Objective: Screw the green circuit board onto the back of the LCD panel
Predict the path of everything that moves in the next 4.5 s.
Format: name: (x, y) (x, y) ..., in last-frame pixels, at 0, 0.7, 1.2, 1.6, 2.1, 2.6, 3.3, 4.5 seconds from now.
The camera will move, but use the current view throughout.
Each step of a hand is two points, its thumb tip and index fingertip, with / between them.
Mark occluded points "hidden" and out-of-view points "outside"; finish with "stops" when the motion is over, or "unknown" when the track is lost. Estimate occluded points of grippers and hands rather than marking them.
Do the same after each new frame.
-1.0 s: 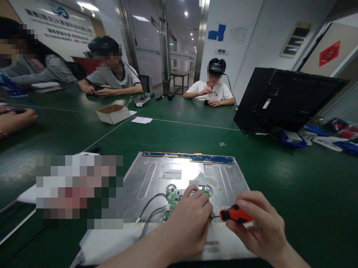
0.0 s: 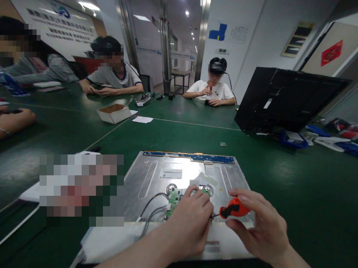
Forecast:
right hand: (234, 215)/(238, 201) (234, 216)/(248, 203) (241, 212)/(239, 196) (236, 213)/(254, 202) (234, 215)/(250, 201) (238, 214)/(238, 199) (238, 214)/(235, 196) (235, 213)/(232, 197)

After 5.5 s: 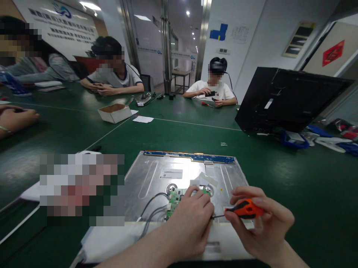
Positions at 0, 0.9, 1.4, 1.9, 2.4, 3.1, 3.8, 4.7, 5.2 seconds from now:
orange and black screwdriver: (239, 211) (226, 209) (232, 211) (234, 208) (236, 209) (233, 211) (232, 206) stops
right hand: (232, 213)/(252, 205) (236, 211)/(229, 206) (234, 217)/(242, 204) (232, 210)/(241, 201) (230, 215)/(254, 199) (234, 215)/(246, 201) (231, 213)/(243, 195) (236, 216)/(241, 196) (234, 217)/(239, 193)

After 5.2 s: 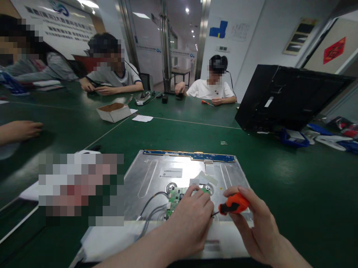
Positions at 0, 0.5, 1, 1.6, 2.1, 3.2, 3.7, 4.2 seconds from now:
orange and black screwdriver: (230, 206) (243, 208) (267, 185) (243, 217) (253, 202) (312, 198) (316, 197) (319, 197)
silver LCD panel: (182, 196) (182, 196) (182, 196) (186, 198) (213, 200) (274, 190) (276, 192) (276, 189)
green circuit board: (188, 202) (188, 201) (285, 195) stops
left hand: (211, 223)/(214, 216) (210, 223)/(212, 220) (166, 193)/(166, 182) (119, 233)/(126, 202) (141, 248)/(156, 211) (245, 231)/(234, 195) (246, 231)/(235, 195) (254, 232)/(240, 194)
right hand: (234, 215)/(238, 192) (244, 212)/(265, 194) (256, 185)/(258, 166) (239, 214)/(232, 201) (246, 198)/(242, 197) (300, 192)/(295, 193) unknown

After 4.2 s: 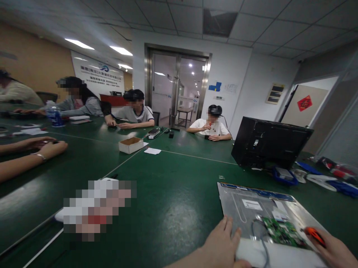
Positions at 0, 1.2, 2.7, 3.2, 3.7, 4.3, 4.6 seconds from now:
orange and black screwdriver: (317, 238) (310, 229) (287, 221) (284, 224) (281, 227) (199, 257) (216, 227)
silver LCD panel: (274, 226) (292, 220) (313, 221) (307, 222) (302, 223) (225, 232) (207, 231)
left hand: outside/(240, 230) outside/(263, 222) (244, 259)/(245, 250) outside/(224, 255) (221, 253)/(222, 246) (195, 213)/(199, 208) (176, 216)/(179, 201)
right hand: (310, 234)/(304, 234) (293, 226)/(294, 224) (271, 214)/(287, 230) unknown

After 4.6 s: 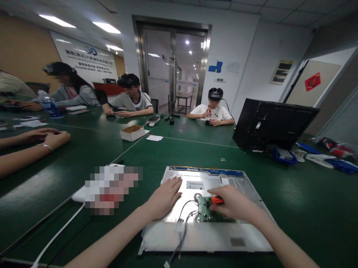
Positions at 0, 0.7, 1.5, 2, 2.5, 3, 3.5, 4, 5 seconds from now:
orange and black screwdriver: (218, 201) (225, 199) (220, 200) (220, 201) (219, 201) (220, 196) (181, 180) (199, 215) (203, 204)
silver LCD panel: (210, 205) (192, 202) stops
green circuit board: (215, 209) (215, 209) (215, 209) (215, 209) (215, 209) (215, 209) (215, 209) (192, 205) (193, 202)
left hand: (182, 194)/(183, 182) (160, 188)/(164, 181) (166, 213)/(172, 209) (167, 210)/(168, 216) (181, 182)/(182, 186) (179, 184)/(182, 186) (176, 181)/(178, 182) stops
right hand: (212, 209)/(211, 202) (220, 204)/(216, 196) (215, 202)/(213, 202) (216, 202)/(214, 204) (217, 204)/(213, 204) (216, 196)/(214, 198) (176, 186)/(175, 180) (194, 219)/(190, 205) (201, 206)/(201, 203)

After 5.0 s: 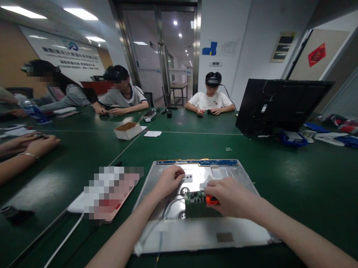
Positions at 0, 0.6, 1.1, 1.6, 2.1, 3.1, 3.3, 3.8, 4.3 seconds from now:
orange and black screwdriver: (213, 200) (228, 207) (238, 205) (245, 194) (239, 185) (239, 193) (240, 185) (240, 194) (240, 193)
silver LCD panel: (200, 199) (200, 199) (200, 199) (206, 202) stops
green circuit board: (203, 204) (204, 203) (212, 201) stops
left hand: (182, 175)/(184, 177) (180, 178)/(181, 173) (181, 199)/(178, 181) (190, 201)/(184, 182) (194, 179)/(190, 173) (191, 181)/(190, 183) stops
right hand: (211, 202)/(210, 200) (221, 210)/(215, 202) (230, 205)/(226, 190) (240, 198)/(231, 188) (233, 163)/(225, 181) (234, 173)/(225, 189) (237, 164)/(227, 181) (233, 171)/(223, 186) (233, 172)/(225, 185)

